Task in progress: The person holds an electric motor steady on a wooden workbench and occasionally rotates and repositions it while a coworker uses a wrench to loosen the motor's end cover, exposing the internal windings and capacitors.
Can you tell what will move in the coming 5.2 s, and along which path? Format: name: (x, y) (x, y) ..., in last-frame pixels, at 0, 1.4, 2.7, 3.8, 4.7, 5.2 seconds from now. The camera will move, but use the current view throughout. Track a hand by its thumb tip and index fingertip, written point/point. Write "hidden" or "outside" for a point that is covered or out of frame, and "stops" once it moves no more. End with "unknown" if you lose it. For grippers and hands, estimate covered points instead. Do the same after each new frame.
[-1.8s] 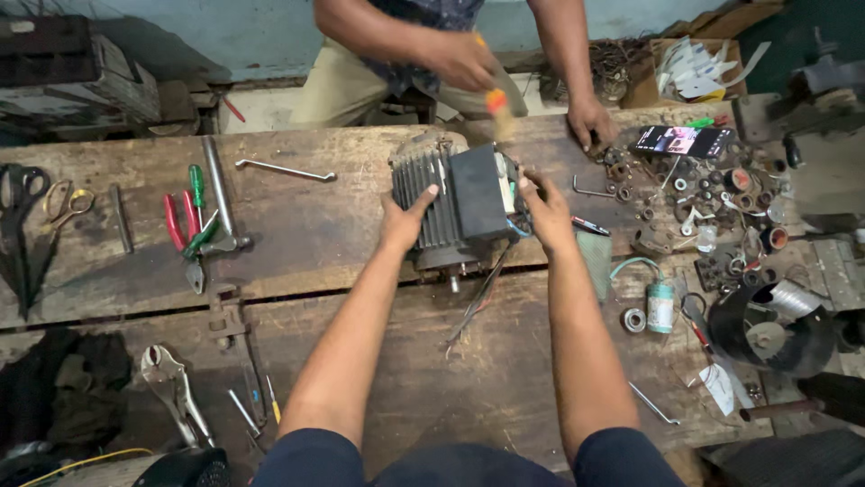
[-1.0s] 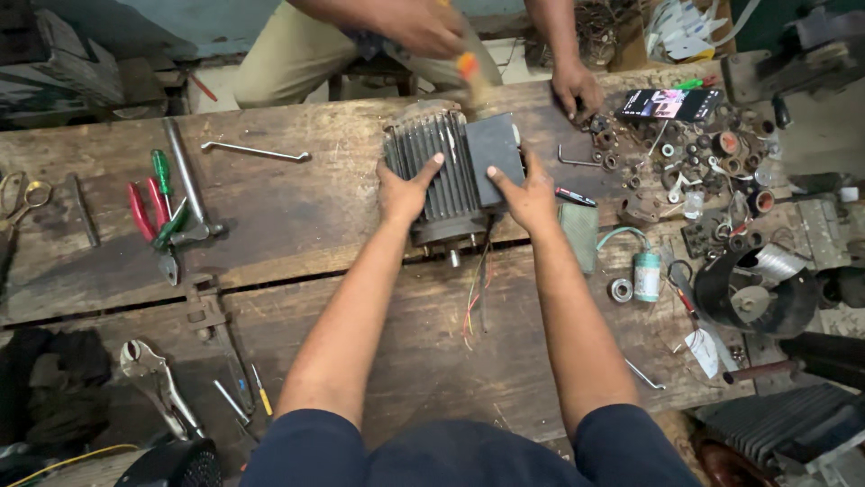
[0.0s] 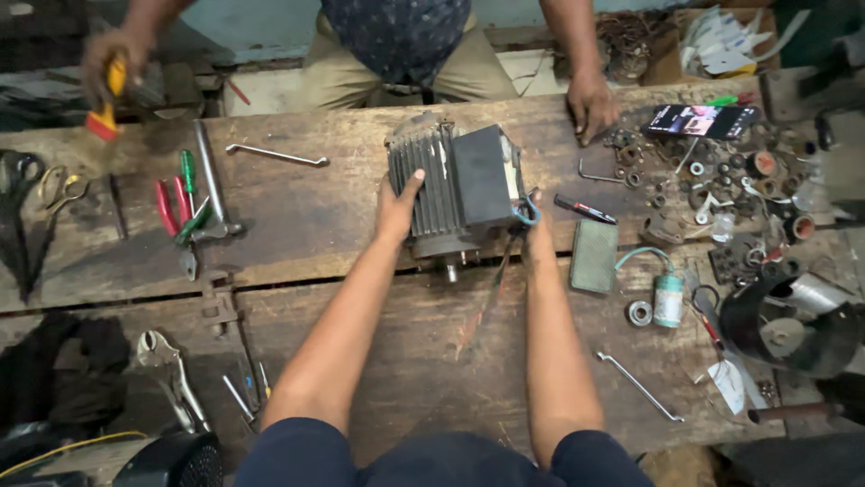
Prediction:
dark gray finned electric motor: (443, 188) (407, 181) (382, 189) (375, 187) stops
left hand: (423, 165)/(405, 158) (394, 168)/(318, 136) (371, 179)/(333, 136) (378, 188)/(336, 135) stops
right hand: (542, 173)/(513, 189) (371, 201)/(395, 177) (387, 183)/(432, 157) (376, 169)/(429, 151) (370, 166)/(428, 148) (370, 168)/(426, 157)

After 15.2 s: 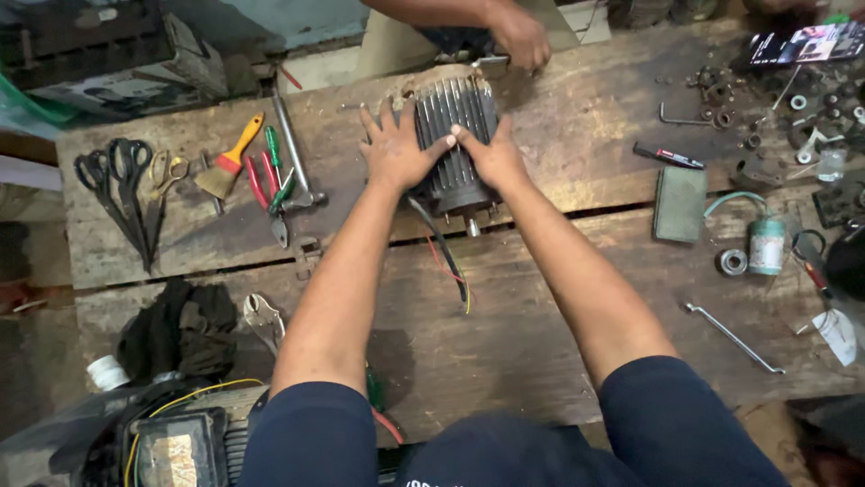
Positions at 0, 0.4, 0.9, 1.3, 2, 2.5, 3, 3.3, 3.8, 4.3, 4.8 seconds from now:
dark gray finned electric motor: (450, 143) (455, 137) (446, 134) (435, 144) (435, 147) (426, 148) stops
left hand: (455, 145)/(408, 98) (459, 135)/(410, 90) (448, 130)/(401, 78) (416, 122)/(377, 93) (443, 129)/(387, 107) (428, 120)/(364, 104) stops
right hand: (452, 127)/(502, 108) (456, 116)/(495, 102) (447, 110)/(483, 86) (457, 145)/(473, 105) (464, 156)/(477, 122) (455, 125)/(455, 107) (459, 140)/(448, 135) stops

